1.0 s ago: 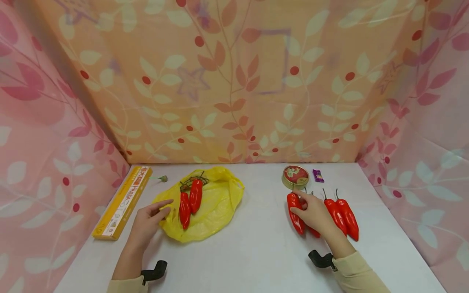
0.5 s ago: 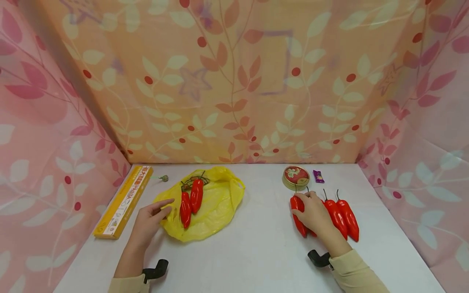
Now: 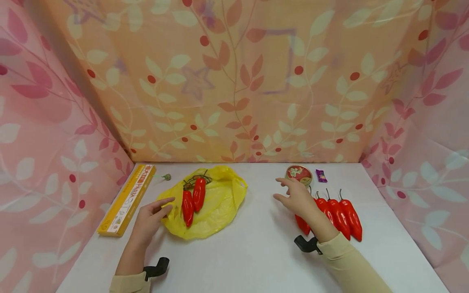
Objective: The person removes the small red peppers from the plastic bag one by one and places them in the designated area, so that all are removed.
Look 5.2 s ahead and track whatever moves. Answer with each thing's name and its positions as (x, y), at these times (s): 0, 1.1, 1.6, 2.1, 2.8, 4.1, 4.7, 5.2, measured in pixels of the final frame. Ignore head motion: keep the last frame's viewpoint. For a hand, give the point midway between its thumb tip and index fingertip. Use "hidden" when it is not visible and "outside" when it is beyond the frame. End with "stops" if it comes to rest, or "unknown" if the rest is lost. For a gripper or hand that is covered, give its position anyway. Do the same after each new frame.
small red pepper: (199, 194) (199, 194) (199, 195) (201, 195) (231, 196) (290, 215) stops
right hand: (274, 188) (201, 177) (195, 184) (194, 187) (223, 184) (284, 201) (286, 195) (272, 185)

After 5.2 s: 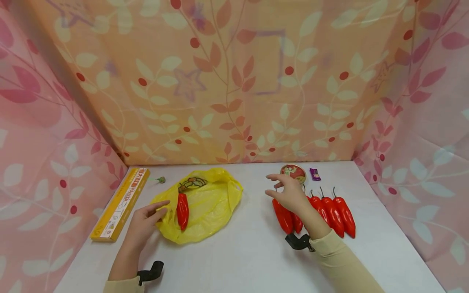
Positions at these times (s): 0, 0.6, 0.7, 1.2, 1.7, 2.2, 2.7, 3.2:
small red pepper: (182, 210) (182, 210) (182, 210) (182, 210) (182, 210) (183, 210) (190, 206) (217, 202)
right hand: (266, 185) (234, 184) (228, 183) (203, 184) (185, 186) (175, 199) (182, 196) (204, 190)

